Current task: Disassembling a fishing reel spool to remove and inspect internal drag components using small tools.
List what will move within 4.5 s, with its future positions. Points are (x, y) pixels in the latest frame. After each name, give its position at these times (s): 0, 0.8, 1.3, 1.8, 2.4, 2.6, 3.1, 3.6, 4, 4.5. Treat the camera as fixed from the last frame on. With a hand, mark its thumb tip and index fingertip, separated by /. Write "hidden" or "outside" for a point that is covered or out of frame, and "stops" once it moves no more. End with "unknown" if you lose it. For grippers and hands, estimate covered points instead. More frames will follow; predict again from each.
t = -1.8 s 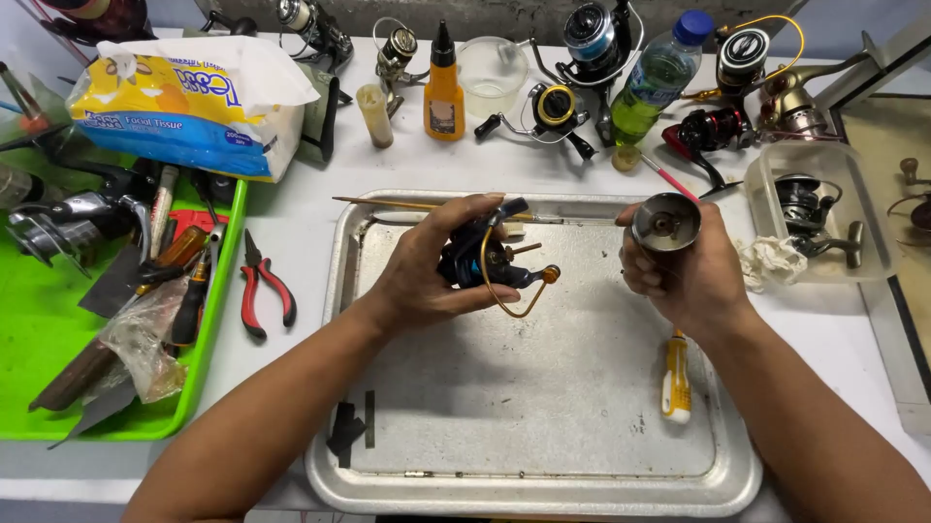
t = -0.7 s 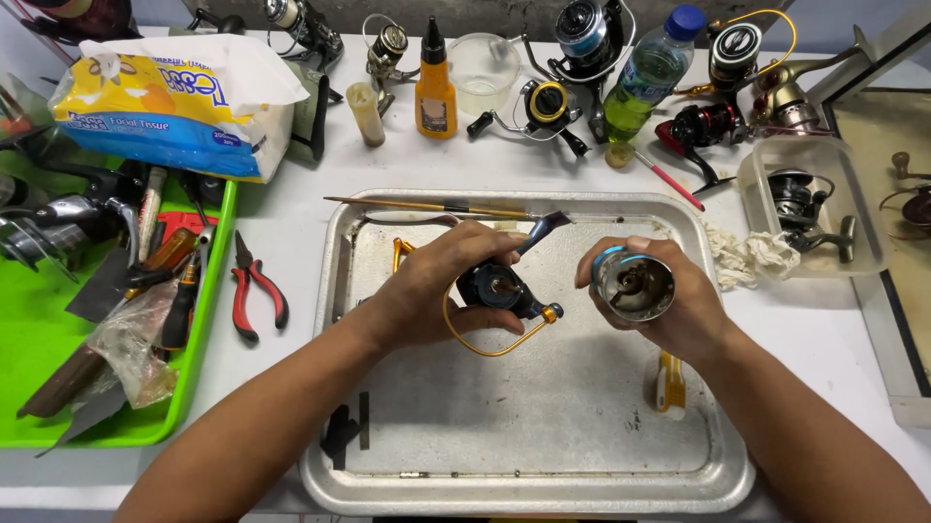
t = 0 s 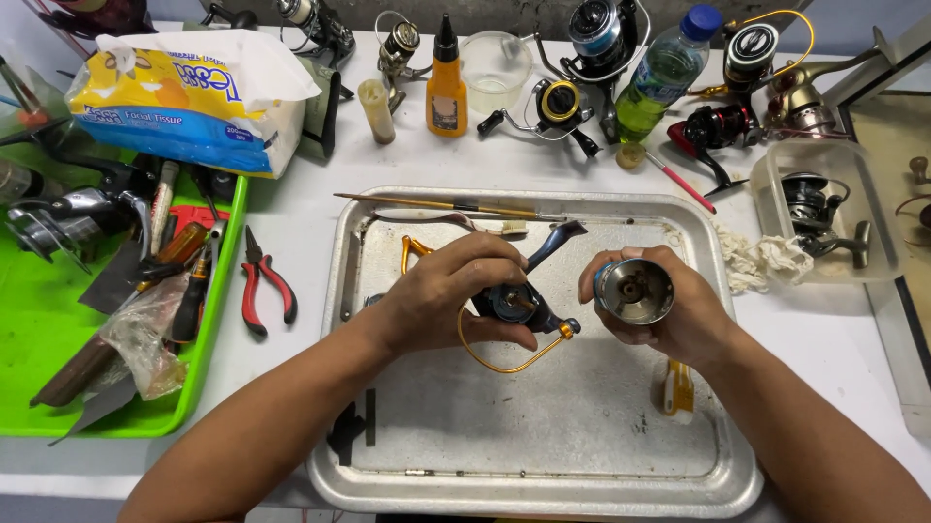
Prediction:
dark blue fishing reel body with gold bail: (515, 301) (508, 296) (507, 296) (515, 301) (515, 302) (513, 300) (502, 283) (499, 295) (493, 302) (487, 302)
silver and blue reel spool: (633, 291) (631, 290) (627, 291) (628, 311) (624, 319) (622, 314) (604, 278) (592, 262) (585, 264) (579, 269)
black drag knob: hidden hidden hidden hidden hidden hidden hidden (605, 254) (591, 257) (588, 261)
left hand: (533, 338)/(525, 279) (526, 345)/(517, 266) (521, 339)/(505, 211) (528, 341)/(533, 240) (528, 342)/(532, 240) (526, 339)/(528, 235) (529, 316)/(536, 227) (521, 320)/(561, 254) (509, 332)/(552, 263) (475, 324)/(552, 241)
right hand: (633, 250)/(589, 294) (627, 250)/(584, 299) (624, 252)/(582, 299) (618, 263)/(579, 306) (614, 273)/(577, 312) (614, 273)/(577, 315) (624, 241)/(583, 252) (576, 265)/(596, 234) (576, 268)/(585, 241) (596, 280)/(588, 245)

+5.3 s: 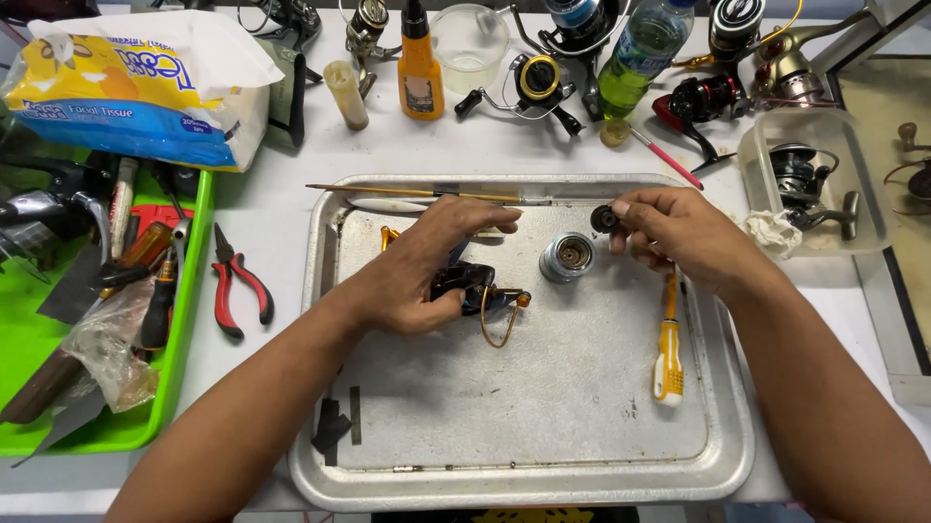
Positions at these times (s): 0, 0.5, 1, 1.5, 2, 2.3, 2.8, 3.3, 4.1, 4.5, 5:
dark blue fishing reel body with gold bail: (468, 285) (470, 284) (463, 318) (439, 283) stops
silver and blue reel spool: (566, 257) (566, 257) (566, 256) (540, 301) (542, 303) (542, 303) (517, 271) (392, 129) (306, 91) (174, 60) (431, 185)
black drag knob: (604, 219) (596, 223) (592, 201) stops
white toothbrush: (407, 208) (407, 208) (407, 208) (407, 208) (407, 208) (407, 208) (407, 208) (407, 208) (377, 188) (341, 130) (315, 167)
left hand: (454, 299)/(518, 209) (481, 285)/(512, 208) (498, 292)/(518, 228) (523, 311)/(537, 258) (525, 327)/(533, 271) (524, 335)/(531, 277) (518, 304)/(513, 238) (403, 157)/(386, 119) (327, 140)/(299, 82) (216, 134)/(166, 58) (440, 217)/(418, 142)
right hand: (617, 207)/(604, 225) (604, 216)/(603, 213) (570, 283)/(569, 229) (528, 334)/(534, 270) (524, 343)/(536, 260) (526, 345)/(538, 261) (522, 323)/(535, 226) (500, 211)/(497, 200) (421, 211)/(427, 203) (399, 136)/(401, 121) (387, 175)/(407, 154)

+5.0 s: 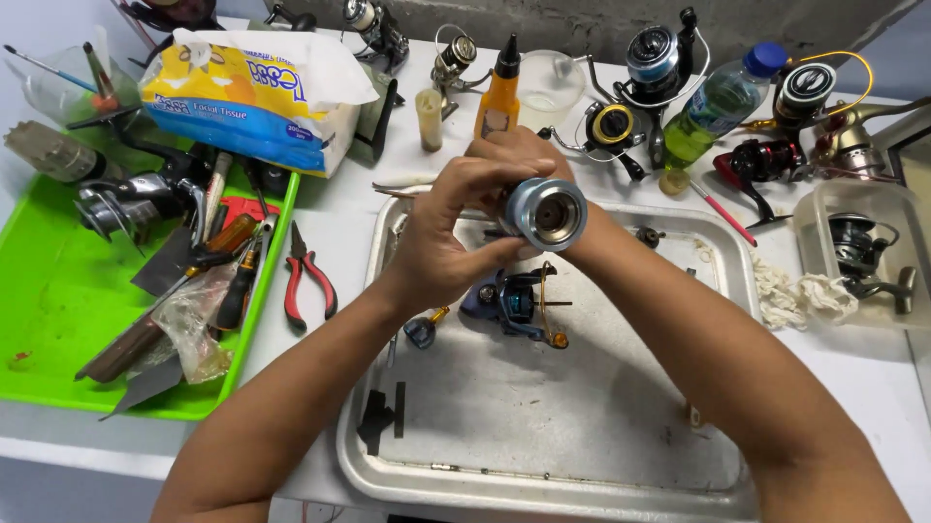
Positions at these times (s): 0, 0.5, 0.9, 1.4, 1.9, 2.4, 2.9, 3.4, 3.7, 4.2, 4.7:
silver and blue reel spool: (544, 214) (586, 273) (580, 283) (523, 199) (530, 213) (581, 289) (579, 295) (546, 266) (507, 204) (466, 133) (425, 104)
white toothbrush: (415, 183) (470, 183) (470, 183) (470, 183) (470, 183) (470, 183) (470, 183) (470, 183) (470, 183) hidden hidden
left hand: (537, 242)/(530, 174) (581, 298)/(592, 226) (575, 299)/(600, 248) (540, 239)/(519, 174) (550, 246)/(530, 180) (582, 295)/(589, 256) (587, 318)/(589, 265) (568, 294)/(567, 238) (522, 225)/(503, 189) (480, 148)/(460, 118) (455, 127)/(417, 75)
right hand: (464, 196)/(484, 179) (591, 293)/(597, 229) (586, 295)/(601, 251) (564, 344)/(564, 289) (530, 311)/(545, 297) (579, 310)/(597, 259) (581, 315)/(595, 262) (628, 287)/(642, 235) (782, 205)/(737, 198) (642, 274)/(630, 255) (435, 300)/(444, 306)

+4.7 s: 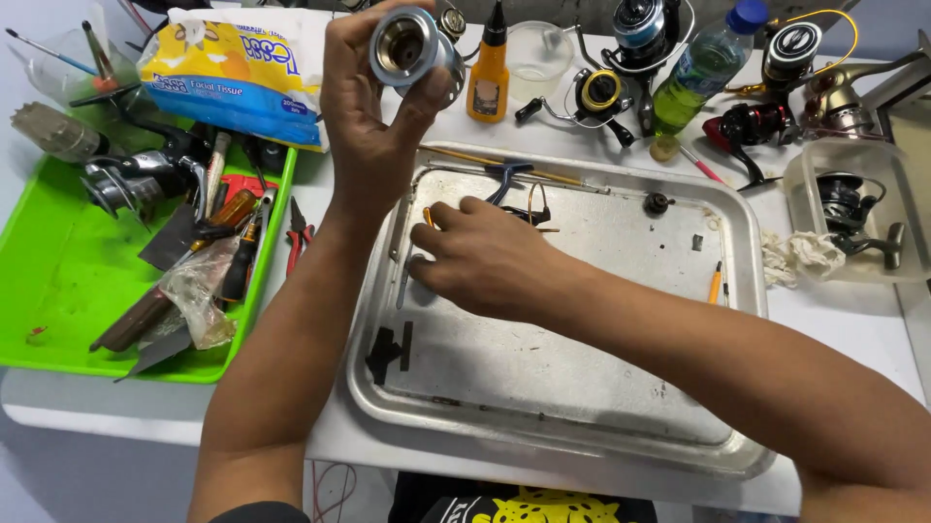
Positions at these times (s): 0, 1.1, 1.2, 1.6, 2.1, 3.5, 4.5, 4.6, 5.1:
silver and blue reel spool: (412, 52) (479, 145) (469, 148) (466, 165) (583, 242) (561, 243) (571, 269) (571, 269) (585, 248)
metal tweezers: hidden (703, 180) (674, 164) (630, 154) (630, 257) (617, 239) (637, 251) (639, 250) (670, 236)
left hand: (441, 74)/(404, 25) (507, 162)/(477, 126) (497, 161)/(466, 128) (490, 179)/(468, 142) (587, 271)/(597, 216) (580, 274)/(574, 223) (597, 314)/(593, 239) (593, 318)/(593, 236) (589, 294)/(593, 214)
right hand: (432, 262)/(440, 267) (698, 197)/(701, 186) (668, 184)/(669, 173) (646, 167)/(641, 156) (641, 262)/(634, 254) (625, 260)/(625, 244) (655, 266)/(631, 251) (657, 266)/(633, 252) (684, 253)/(663, 240)

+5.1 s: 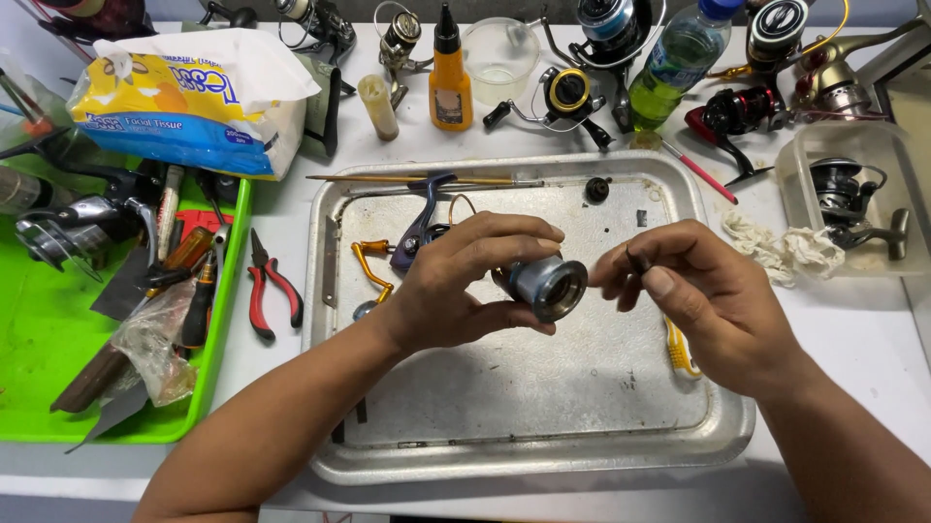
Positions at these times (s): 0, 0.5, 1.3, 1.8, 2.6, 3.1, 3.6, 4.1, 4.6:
silver and blue reel spool: (544, 283) (542, 278) (544, 284) (543, 280) (545, 279) (545, 275) (547, 269) (538, 254) (532, 251)
metal tweezers: (637, 263) (614, 288) (590, 290) (602, 284) (610, 290) (613, 291) (616, 296) (622, 271) (616, 261)
left hand: (554, 330)/(547, 249) (551, 331)/(545, 249) (558, 325)/(554, 255) (553, 323)/(553, 252) (551, 317)/(555, 253) (553, 316)/(554, 249) (555, 311)/(554, 248) (543, 292)/(539, 228) (536, 289)/(534, 226)
right hand: (653, 281)/(632, 265) (617, 312)/(628, 276) (588, 299)/(598, 285) (599, 298)/(600, 296) (598, 303)/(602, 290) (598, 301)/(607, 293) (603, 302)/(611, 297) (611, 282)/(623, 269) (612, 274)/(626, 258)

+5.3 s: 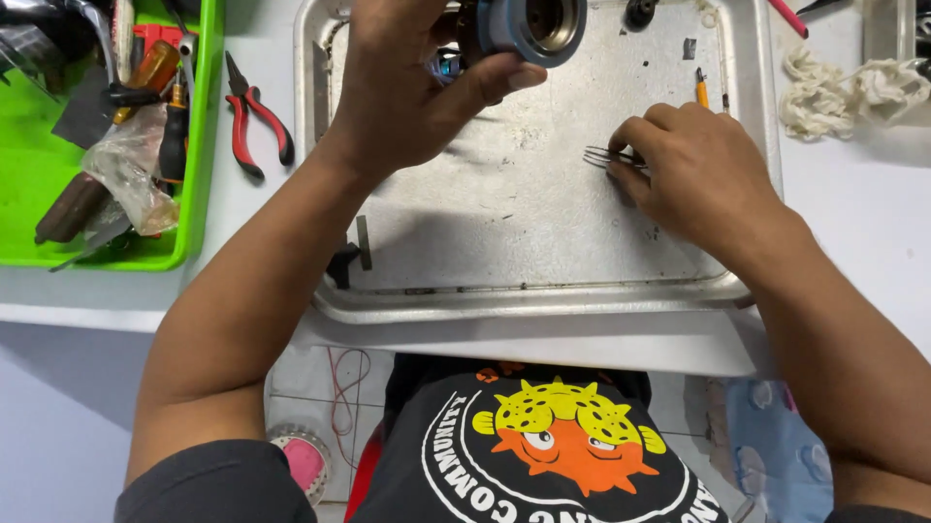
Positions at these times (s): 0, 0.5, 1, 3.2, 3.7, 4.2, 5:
silver and blue reel spool: (529, 25) (484, 58) (491, 38) hidden hidden hidden (544, 169)
left hand: (537, 61)/(502, 2) (487, 64)/(455, 64) (502, 45)/(469, 46) (430, 110)/(417, 98) unknown
right hand: (613, 165)/(624, 149) (607, 386)/(572, 361) (604, 466)/(553, 449) (586, 204)/(588, 208) (476, 391)/(476, 366) (463, 404)/(452, 390) (624, 60)/(613, 41)

